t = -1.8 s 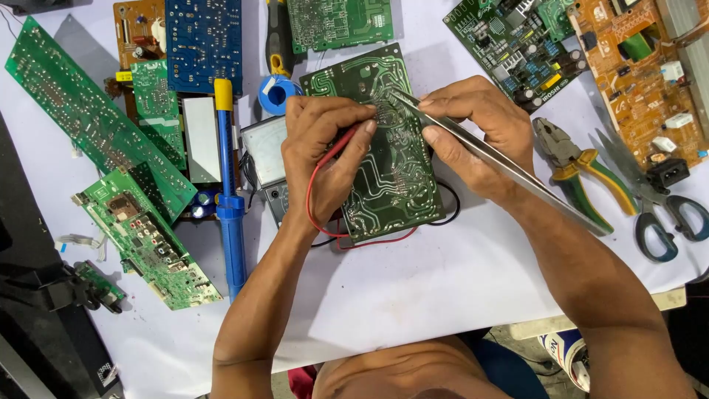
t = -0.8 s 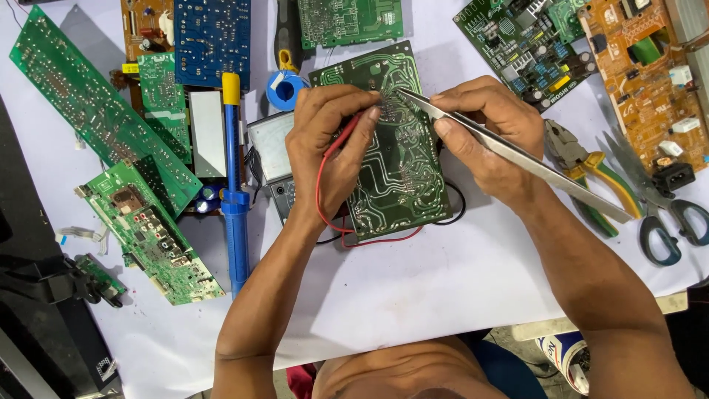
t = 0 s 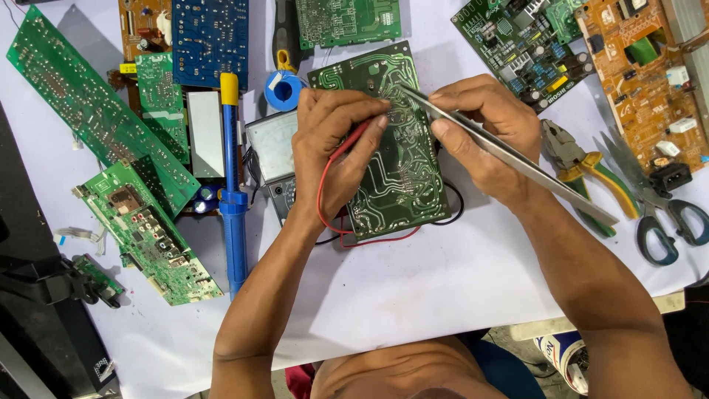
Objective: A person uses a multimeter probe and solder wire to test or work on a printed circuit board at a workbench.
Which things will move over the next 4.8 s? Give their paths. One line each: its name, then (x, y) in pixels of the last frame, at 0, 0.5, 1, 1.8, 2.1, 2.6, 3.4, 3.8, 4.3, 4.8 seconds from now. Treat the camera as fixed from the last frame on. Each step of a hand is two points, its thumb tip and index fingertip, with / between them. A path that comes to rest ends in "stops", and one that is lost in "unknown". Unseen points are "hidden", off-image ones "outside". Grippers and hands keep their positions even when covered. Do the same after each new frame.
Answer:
long metal tweezers: (506, 155) (500, 157) (493, 159) (481, 175) (484, 183) (495, 175) (494, 187) (496, 194) (510, 200) (502, 200)
red multimeter probe: (354, 135) (354, 136) (352, 133) (343, 126) (352, 132) (346, 132) (356, 138) (350, 135) (354, 144) (357, 149)
left hand: (386, 117)/(388, 109) (388, 119)/(391, 111) (383, 115)/(386, 106) (372, 110)/(373, 99) (380, 114)/(382, 109) (375, 113)/(376, 106) (387, 123)/(388, 116) (379, 117)/(380, 112) (386, 129)/(387, 122) (393, 135)/(394, 128)
right hand: (436, 122)/(436, 103) (428, 131)/(429, 107) (426, 128)/(426, 108) (421, 132)/(422, 113) (425, 141)/(424, 123) (433, 141)/(429, 123) (433, 149)/(427, 132) (436, 149)/(432, 141) (442, 156)/(437, 148) (435, 160)/(429, 146)

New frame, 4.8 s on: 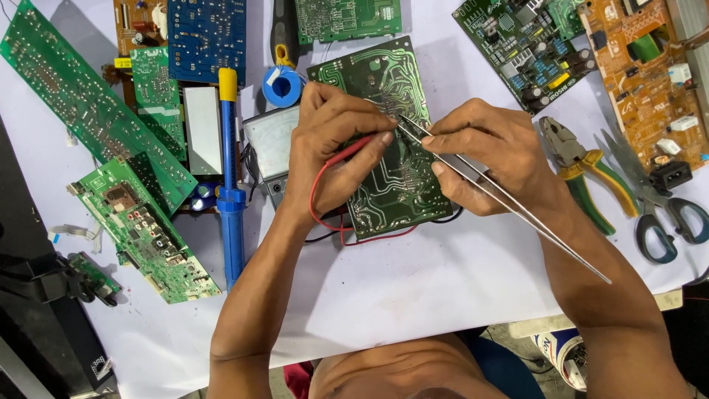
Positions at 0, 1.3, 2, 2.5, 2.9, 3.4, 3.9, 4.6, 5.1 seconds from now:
long metal tweezers: (503, 198) (479, 171) (467, 171) stops
red multimeter probe: (357, 146) (343, 128) (339, 127) (353, 137) (341, 126) (344, 129) stops
left hand: (392, 132)/(394, 125) (372, 110)/(373, 103) (368, 107)/(369, 98) (389, 122)/(390, 113) (372, 109)/(372, 98) (374, 111)/(375, 102) (374, 110)/(375, 100) (377, 110)/(376, 100) (380, 110)/(379, 103)
right hand: (435, 158)/(429, 143) (426, 133)/(423, 114) (417, 132)/(416, 114) (421, 133)/(419, 112) (421, 134)/(420, 113) (418, 133)/(417, 114) (419, 128)/(418, 108) (419, 130)/(421, 110) (417, 134)/(417, 115)

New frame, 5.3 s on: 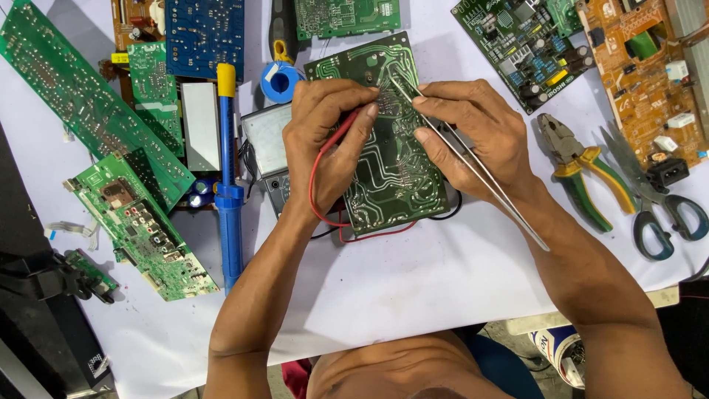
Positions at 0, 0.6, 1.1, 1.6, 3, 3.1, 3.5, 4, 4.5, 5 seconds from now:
long metal tweezers: (471, 162) (473, 157) (480, 167) (493, 179) (502, 172) (495, 174) (494, 176) (485, 173) (490, 172) (494, 174)
red multimeter probe: (345, 125) (346, 127) (344, 127) (346, 131) (338, 138) stops
left hand: (376, 107)/(377, 97) (377, 111)/(377, 99) (373, 108)/(376, 96) (371, 112)/(372, 100) (370, 120)/(373, 109) (374, 120)/(375, 109) (368, 119)/(370, 107) (368, 119)/(373, 109) (366, 118)/(371, 107) (361, 114)/(367, 104)
right hand: (417, 127)/(418, 103) (420, 127)/(419, 99) (428, 132)/(425, 114) (427, 141)/(419, 121) (428, 139)/(421, 124) (427, 140)/(420, 120) (423, 145)/(419, 125) (421, 140)/(420, 119) (423, 140)/(419, 120) (425, 145)/(420, 125)

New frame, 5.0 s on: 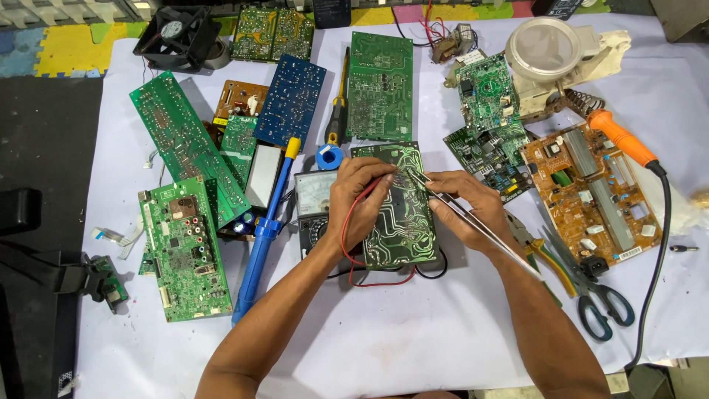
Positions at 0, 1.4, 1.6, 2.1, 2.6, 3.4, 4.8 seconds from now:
left hand: (391, 175)/(396, 168) (400, 186)/(405, 180) (397, 182)/(402, 176) (390, 178)/(397, 173) (390, 178)/(396, 174) (395, 184)/(400, 179) (395, 180)/(402, 175)

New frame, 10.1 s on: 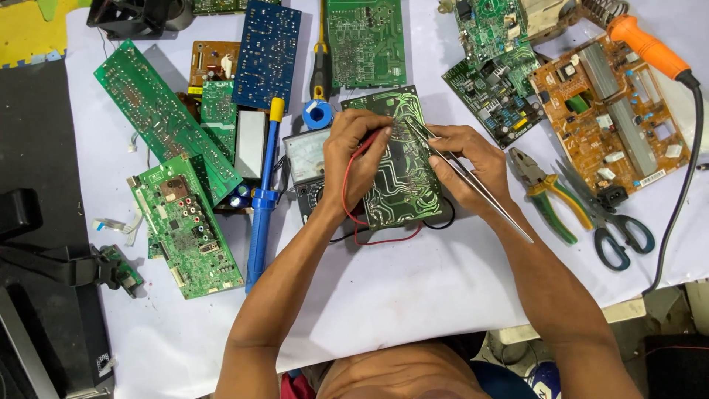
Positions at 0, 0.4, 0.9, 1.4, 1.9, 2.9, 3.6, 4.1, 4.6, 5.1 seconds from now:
long metal tweezers: (470, 181) (477, 185) (496, 190) (501, 187) (485, 184) (494, 192) (487, 189) (487, 186) (499, 195) (496, 196)
left hand: (389, 131)/(392, 122) (387, 128)/(391, 121) (400, 145)/(405, 137) (391, 137)/(398, 130) (397, 150)/(402, 143) (393, 139)/(398, 132) (392, 141)/(399, 136) (392, 142)/(397, 136) (395, 146)/(398, 143) (397, 157)/(400, 148)
right hand: (432, 156)/(431, 143) (436, 161)/(434, 151) (449, 161)/(447, 157) (452, 160)/(450, 156) (445, 165)/(443, 159) (446, 169)/(441, 159) (444, 164)/(440, 154) (446, 164)/(444, 156) (448, 173)/(444, 167) (445, 174)/(442, 164)

